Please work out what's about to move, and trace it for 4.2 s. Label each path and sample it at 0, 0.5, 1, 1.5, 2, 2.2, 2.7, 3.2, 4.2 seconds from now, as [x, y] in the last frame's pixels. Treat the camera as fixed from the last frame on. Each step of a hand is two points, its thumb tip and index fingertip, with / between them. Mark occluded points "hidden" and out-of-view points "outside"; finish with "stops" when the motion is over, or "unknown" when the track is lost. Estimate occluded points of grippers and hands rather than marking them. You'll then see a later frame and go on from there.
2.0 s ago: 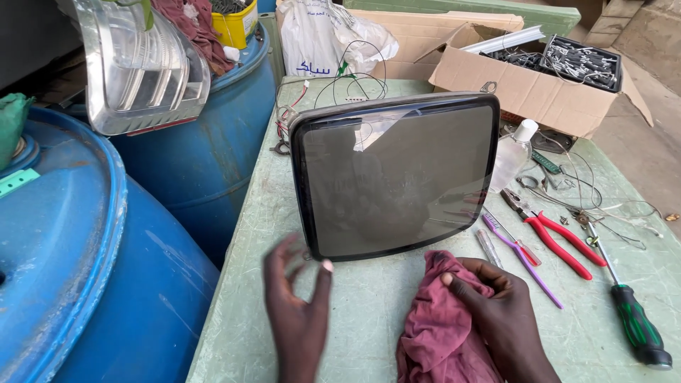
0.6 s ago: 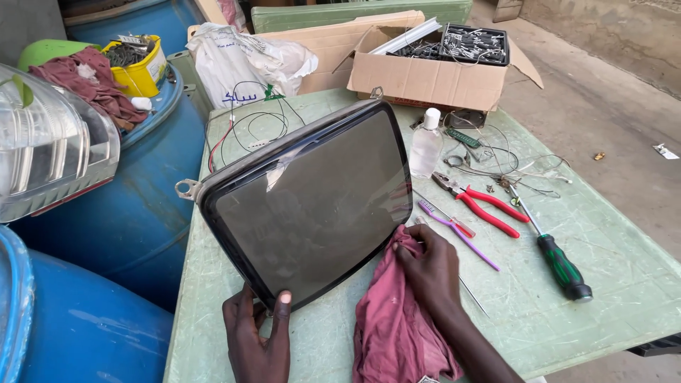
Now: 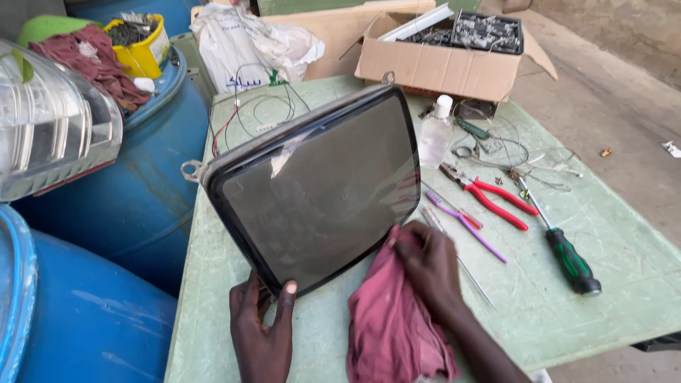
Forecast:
pink cloth rag: [394, 321] [356, 333] [337, 348] [343, 344] [336, 350] [329, 359] [331, 358] [358, 325] [400, 284]
right hand: [394, 241]/[393, 245] [368, 275]/[361, 269] [352, 280]/[349, 282] [364, 275]/[361, 273] [359, 276]/[350, 278] [340, 288]/[334, 290] [342, 289]/[333, 285] [391, 253]/[385, 253] [425, 173]/[421, 179]

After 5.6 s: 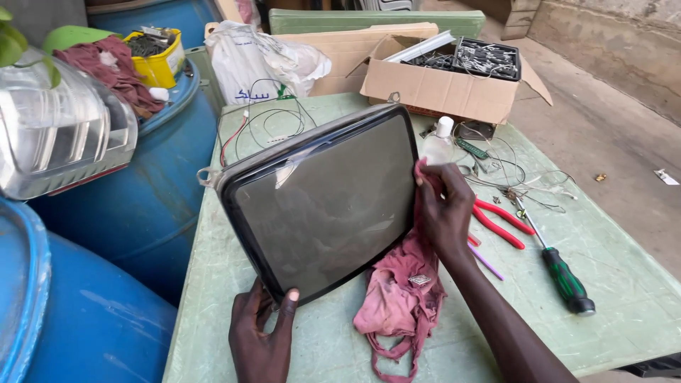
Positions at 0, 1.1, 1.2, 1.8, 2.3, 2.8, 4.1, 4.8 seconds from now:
CRT picture tube: [322, 203] [323, 204] [321, 205] [328, 203] [339, 203] [342, 203] [344, 202] [347, 200]
pink cloth rag: [402, 282] [404, 259] [404, 265] [369, 281] [386, 279] [353, 315] [327, 323] [346, 312]
right hand: [421, 174]/[418, 170] [396, 120]/[391, 118] [387, 121]/[382, 125] [326, 147]/[320, 154] [357, 132]/[354, 144] [249, 181]/[249, 183] [233, 186]/[236, 188] [246, 224]/[259, 236]

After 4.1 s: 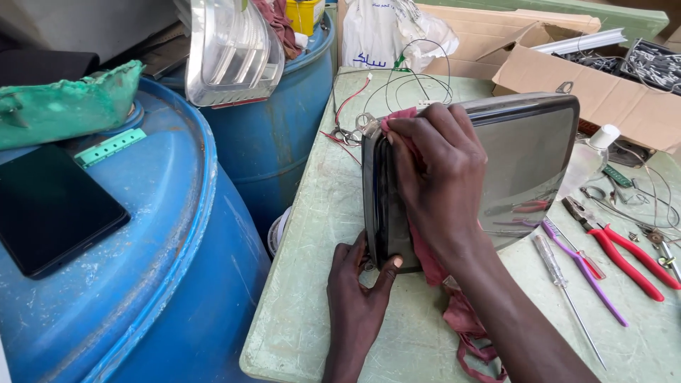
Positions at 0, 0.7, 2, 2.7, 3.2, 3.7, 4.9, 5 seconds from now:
pink cloth rag: [452, 293] [475, 289] [428, 304] [474, 297] [471, 299] [512, 303] [528, 299] [520, 298]
left hand: [398, 258]/[376, 228] [390, 263]/[372, 230] [392, 272]/[377, 233] [378, 277]/[373, 233] [366, 270]/[369, 236] [371, 274]/[373, 236] [377, 273]/[377, 237] [380, 271]/[378, 236]
right hand: [393, 133]/[392, 136] [389, 174]/[398, 189] [385, 206]/[387, 208] [385, 272]/[380, 265] [383, 276]/[375, 259] [427, 293]/[421, 278] [420, 284]/[420, 290] [394, 287]/[403, 293]

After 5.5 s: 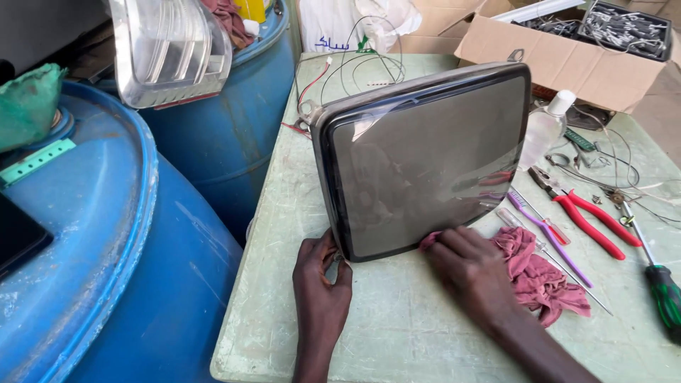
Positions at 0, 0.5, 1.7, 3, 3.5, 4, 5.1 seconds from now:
CRT picture tube: [426, 164] [414, 163] [408, 164] [415, 164] [427, 164] stops
pink cloth rag: [527, 272] [549, 274] [544, 261] [532, 257] [501, 264] [411, 261] [404, 246]
left hand: [344, 265]/[340, 225] [341, 266]/[332, 225] [339, 265]/[330, 226] [339, 263]/[335, 226] [327, 263]/[335, 227] [330, 269]/[337, 228] [332, 266]/[338, 229]
right hand: [444, 261]/[429, 254] [466, 246]/[450, 234] [446, 250]/[439, 245] [407, 257]/[404, 261] [354, 266]/[358, 264] [323, 159]/[338, 176] [344, 100]/[344, 104]

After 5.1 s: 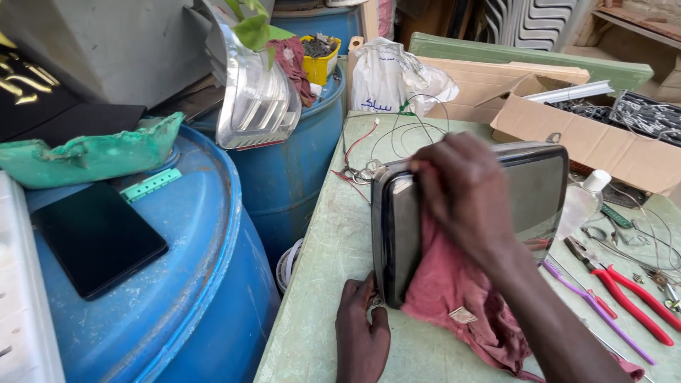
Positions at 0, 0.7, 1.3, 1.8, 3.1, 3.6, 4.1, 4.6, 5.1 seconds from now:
CRT picture tube: [473, 223] [459, 230] [462, 228] [463, 229] [464, 225] [464, 228] [496, 227] [453, 233] [443, 240]
pink cloth rag: [460, 298] [527, 297] [528, 317] [520, 335] [534, 314] [530, 319] [580, 321] [620, 291] [620, 291]
left hand: [373, 311]/[381, 275] [365, 301]/[356, 261] [502, 153]/[501, 155] [510, 160]/[498, 152] [508, 159]/[502, 156] [502, 152]/[502, 149] [388, 217]/[382, 189] [396, 248]/[353, 211] [404, 267]/[364, 221]
right hand: [415, 166]/[414, 169] [565, 192]/[568, 176] [511, 231]/[523, 218] [486, 247]/[484, 247] [561, 224]/[563, 217] [576, 258]/[575, 248] outside [602, 207]/[584, 183] [566, 210]/[522, 210]

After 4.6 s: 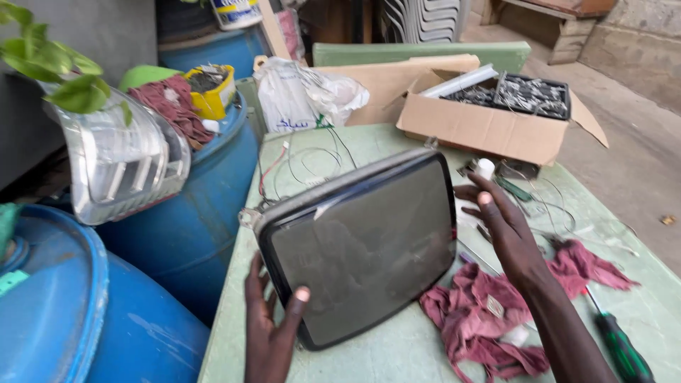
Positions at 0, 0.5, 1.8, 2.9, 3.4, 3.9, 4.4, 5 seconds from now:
CRT picture tube: [362, 249] [365, 252] [389, 233] [376, 221] [365, 215] stops
pink cloth rag: [495, 306] [495, 306] [495, 306] [495, 306] [499, 306] [502, 310] [482, 297] [466, 319]
left hand: [300, 284]/[257, 251] [320, 297]/[278, 253] [330, 259]/[304, 216] [308, 230]/[304, 207] [286, 215]/[271, 186] [314, 238]/[318, 219] [423, 301]/[426, 277] [430, 293]/[440, 285]
right hand: [479, 197]/[468, 173] [461, 200]/[433, 204] [474, 211]/[449, 204] [464, 211]/[439, 202] [601, 272]/[596, 261] [590, 259]/[592, 259] [513, 265]/[508, 264] [462, 281]/[448, 271]

